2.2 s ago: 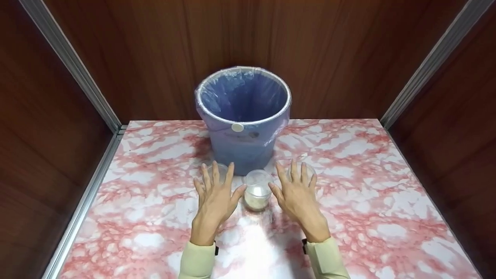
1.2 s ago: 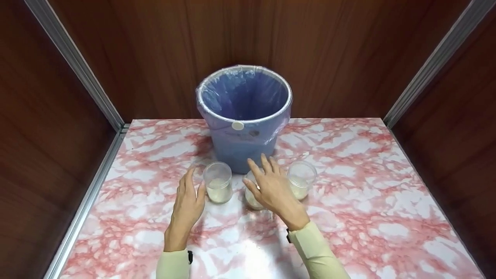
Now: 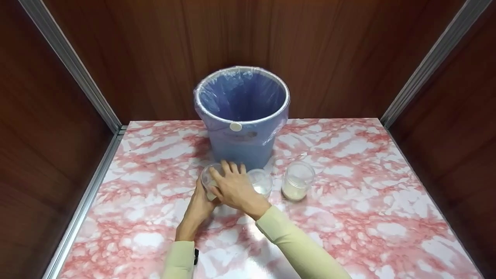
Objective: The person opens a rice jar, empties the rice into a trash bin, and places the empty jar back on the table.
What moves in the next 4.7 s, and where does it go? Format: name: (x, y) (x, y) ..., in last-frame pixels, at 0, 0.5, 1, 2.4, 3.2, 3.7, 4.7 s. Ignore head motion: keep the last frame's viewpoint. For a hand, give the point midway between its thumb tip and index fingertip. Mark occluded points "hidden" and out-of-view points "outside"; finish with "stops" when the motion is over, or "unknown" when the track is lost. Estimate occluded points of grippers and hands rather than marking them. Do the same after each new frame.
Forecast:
clear plastic rice jar: (214, 184) (214, 184) (214, 183) (220, 185) (224, 196) stops
clear round jar lid: (215, 176) (214, 176) (215, 175) (225, 177) (230, 190) (233, 195) (231, 195)
left hand: (217, 181) (217, 181) (221, 182) (228, 184) (231, 196) stops
right hand: (214, 175) (209, 176) (210, 174) (220, 173) (221, 194) (223, 203) (222, 201)

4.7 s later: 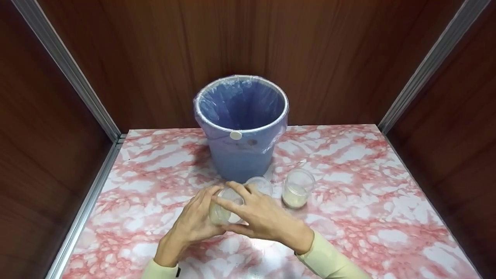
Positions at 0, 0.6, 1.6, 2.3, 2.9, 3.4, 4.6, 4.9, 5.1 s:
left hand: (230, 206) (233, 199) (233, 200) (230, 202) (237, 200) stops
right hand: (223, 211) (233, 185) (227, 196) (233, 182) (228, 188) (229, 188) (231, 190) (228, 207) (232, 192)

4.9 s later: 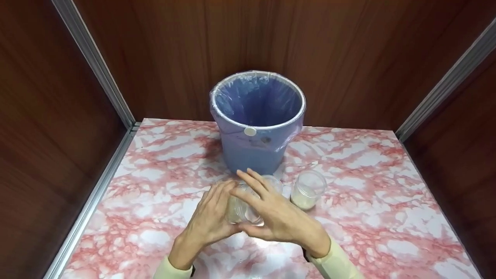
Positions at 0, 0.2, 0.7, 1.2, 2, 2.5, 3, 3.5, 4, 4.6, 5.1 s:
clear plastic rice jar: (236, 205) (237, 202) (239, 202) (243, 204) (238, 195) (241, 186) (238, 179) (230, 164) (219, 143) (215, 114) (219, 99)
clear round jar lid: (249, 204) (249, 201) (252, 202) (263, 202) (319, 231) (320, 236) (326, 236) stops
left hand: (249, 202) (250, 199) (250, 200) (255, 203) (243, 194) (245, 185) (241, 178) (232, 164) (222, 143) (216, 117) (221, 100)
right hand: (238, 202) (243, 188) (245, 194) (262, 195) (308, 223) (316, 233) (327, 226) (342, 224) (350, 225) (356, 228) (357, 230)

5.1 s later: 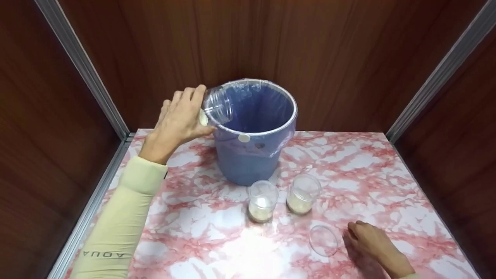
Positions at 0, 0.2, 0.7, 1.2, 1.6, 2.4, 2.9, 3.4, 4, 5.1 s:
clear plastic rice jar: (212, 108) (215, 106) (222, 106) (226, 107) (230, 107) (239, 106) (243, 108) (244, 109) (247, 110) (248, 110)
left hand: (215, 109) (218, 106) (226, 104) (230, 105) (232, 106) (239, 103) (241, 104) (242, 105) (244, 104) (249, 104)
right hand: (353, 231) (353, 232) (355, 233) (352, 231) (347, 228) (338, 223) stops

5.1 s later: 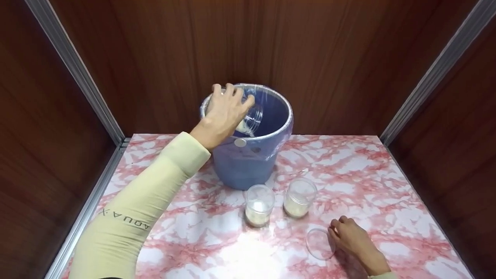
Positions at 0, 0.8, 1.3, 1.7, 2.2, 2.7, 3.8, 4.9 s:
clear plastic rice jar: (244, 115) (242, 113) (248, 113) (246, 112) (243, 115) (243, 111) (212, 114) (193, 183)
left hand: (244, 108) (253, 110) (261, 121) (261, 123) (258, 120) (243, 104) (215, 118) (199, 181)

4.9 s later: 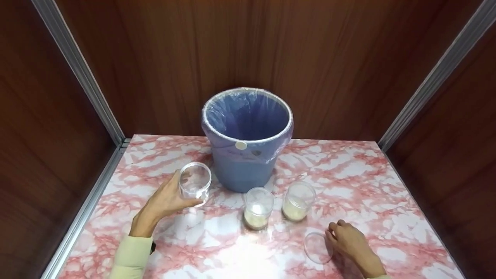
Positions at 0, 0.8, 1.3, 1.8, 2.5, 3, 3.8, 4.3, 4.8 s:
clear plastic rice jar: (195, 184) (194, 203) stops
left hand: (200, 182) (197, 200) (197, 202) (194, 200) (203, 191) (226, 203) (248, 209) (254, 209) (262, 206)
right hand: (332, 231) (331, 231) (328, 223) (318, 218) (297, 214) (275, 203) (256, 196) stops

